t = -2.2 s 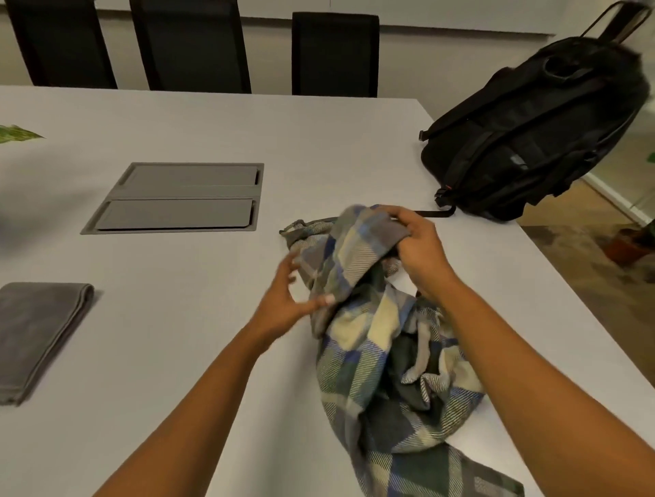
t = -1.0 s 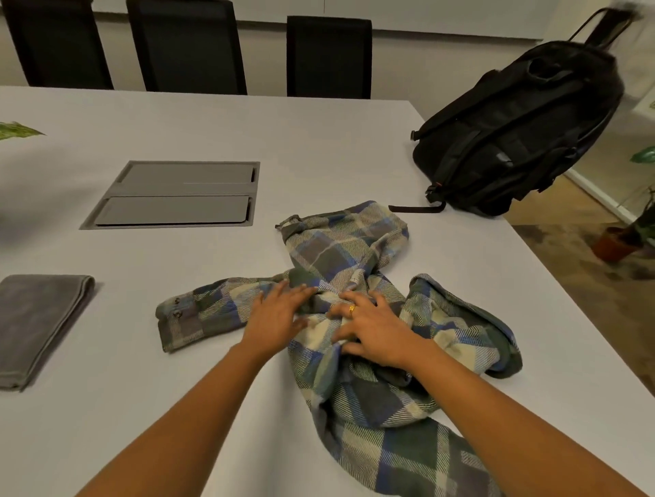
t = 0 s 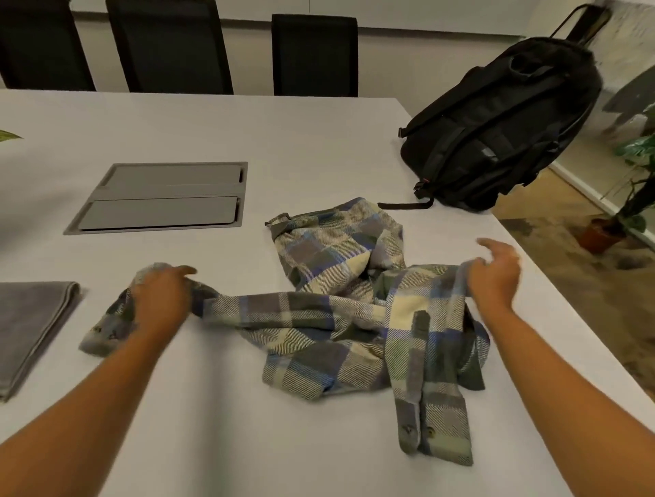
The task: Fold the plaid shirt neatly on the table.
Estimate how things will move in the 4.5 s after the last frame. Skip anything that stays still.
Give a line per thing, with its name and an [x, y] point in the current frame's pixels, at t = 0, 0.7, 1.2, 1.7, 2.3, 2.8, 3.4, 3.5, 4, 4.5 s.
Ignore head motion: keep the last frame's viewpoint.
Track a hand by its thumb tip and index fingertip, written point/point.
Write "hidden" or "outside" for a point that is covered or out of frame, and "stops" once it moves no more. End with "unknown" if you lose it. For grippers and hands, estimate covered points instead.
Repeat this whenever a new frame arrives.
plaid shirt: [338, 307] [342, 306] [320, 288] [317, 288] [322, 323] [322, 326] [326, 323] [324, 323] [340, 314] [348, 307]
left hand: [178, 284]/[189, 275] [297, 310]/[301, 313] [179, 292]/[182, 291] [308, 318]/[297, 311] [200, 353]/[215, 356] [290, 357]/[278, 321] [294, 324]/[278, 302] [293, 308]/[279, 282] [294, 260]/[285, 256] [336, 263]/[340, 263]
right hand: [482, 260]/[477, 241] [416, 300]/[404, 285] [471, 311]/[466, 306] [345, 322]/[351, 271] [474, 348]/[470, 327] [352, 364]/[384, 323] [379, 334]/[398, 315] [368, 307]/[386, 293] [368, 290]/[377, 265] [377, 234]/[379, 238]

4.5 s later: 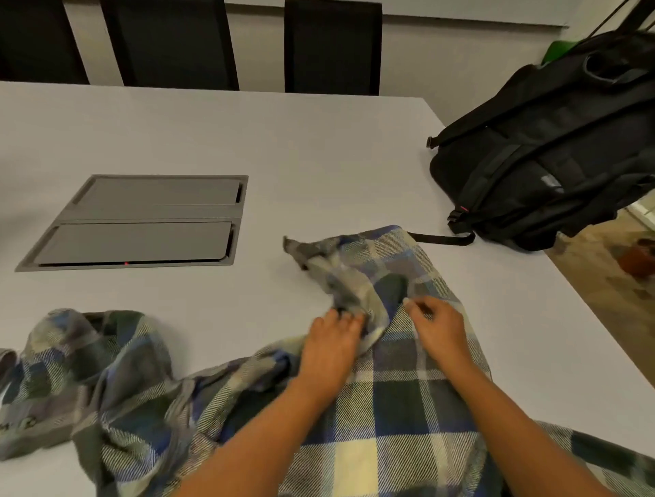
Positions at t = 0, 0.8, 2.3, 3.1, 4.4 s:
plaid shirt: [363, 400] [373, 413] [301, 354] [316, 333] [317, 274]
left hand: [350, 336]/[355, 331] [374, 307]/[357, 303] [230, 300]/[205, 284] [280, 286]/[267, 264] [271, 209]/[255, 194]
right hand: [406, 297]/[408, 299] [414, 298]/[410, 297] [397, 277]/[391, 272] [426, 224]/[428, 220] [367, 204]/[381, 195]

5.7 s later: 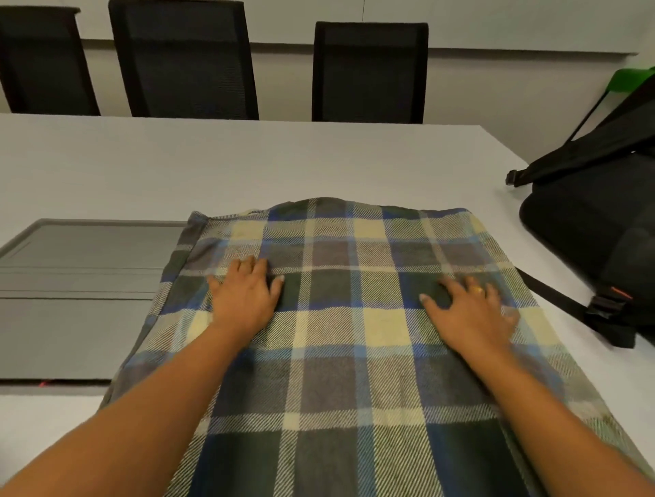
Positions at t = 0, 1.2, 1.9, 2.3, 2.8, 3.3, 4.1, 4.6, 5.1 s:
plaid shirt: [348, 379] [351, 460] outside outside outside outside outside outside outside
left hand: [281, 271]/[266, 259] outside/[286, 465] outside unknown
right hand: [422, 294]/[440, 277] outside/[479, 456] outside unknown

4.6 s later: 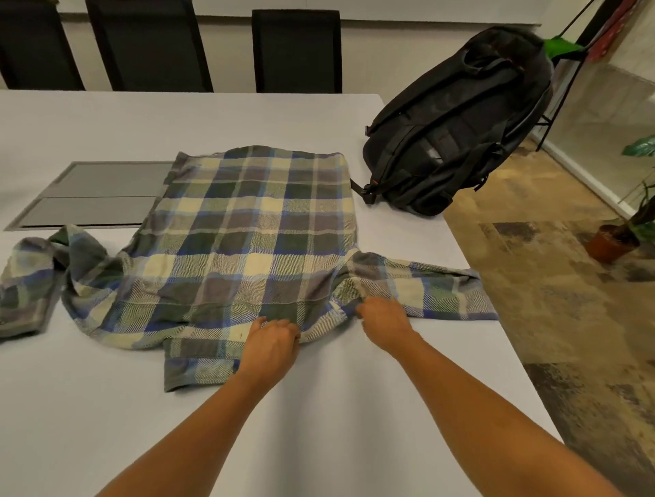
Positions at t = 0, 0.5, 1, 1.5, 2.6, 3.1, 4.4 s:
plaid shirt: [246, 251] [241, 250] [230, 250] [233, 252] [165, 248] [171, 254] [179, 252]
left hand: [296, 330]/[297, 334] [271, 339]/[245, 307] [142, 337]/[126, 317] [70, 341]/[68, 313] outside outside outside
right hand: [368, 312]/[360, 309] [319, 310]/[317, 307] [238, 327]/[241, 318] [263, 326]/[274, 321] [125, 336]/[111, 332] [109, 340]/[89, 340] [35, 331]/[38, 328]

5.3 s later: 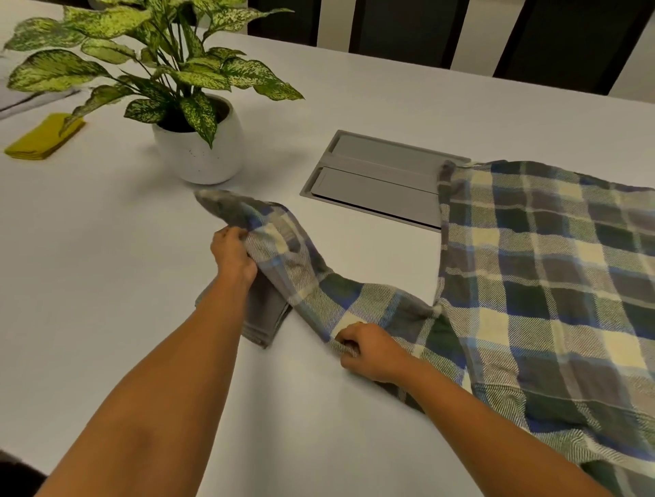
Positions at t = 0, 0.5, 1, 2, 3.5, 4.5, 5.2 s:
plaid shirt: [537, 313] [537, 313] [540, 305] [580, 323] [586, 329] [576, 315] [579, 315]
left hand: [246, 235]/[245, 226] [222, 239]/[212, 253] [211, 225]/[201, 203] [323, 306]/[309, 290] [296, 302]/[288, 305] [393, 312]/[380, 277] [378, 318]/[350, 281]
right hand: [340, 355]/[335, 346] [423, 314]/[426, 308] [409, 325]/[430, 302] [388, 330]/[412, 345] [446, 409]/[446, 402] [429, 306]/[441, 281] [451, 356]/[455, 339]

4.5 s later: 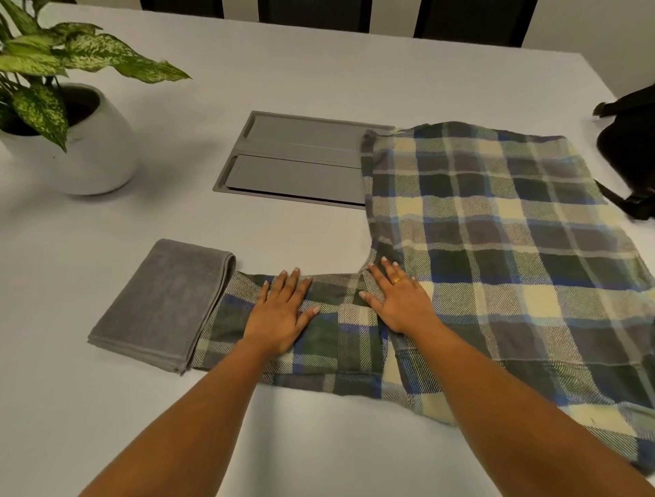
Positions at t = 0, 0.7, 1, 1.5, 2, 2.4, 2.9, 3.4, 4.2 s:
plaid shirt: [496, 277] [498, 278] [498, 281] [495, 288] [502, 291] [500, 296] [563, 318] [553, 294] [546, 299]
left hand: [316, 308]/[306, 270] [302, 317]/[274, 280] [273, 308]/[244, 284] [231, 313]/[220, 306] [234, 315]/[225, 313] [237, 295]/[237, 285] [502, 332]/[498, 309] [491, 354]/[450, 317] [398, 383]/[362, 355]
right hand: [362, 291]/[373, 261] [383, 341]/[391, 320] [367, 340]/[369, 317] [360, 337]/[385, 325] [375, 332]/[383, 322] [349, 359]/[359, 335] [471, 288]/[451, 303] [603, 318]/[588, 316] [602, 376]/[593, 370]

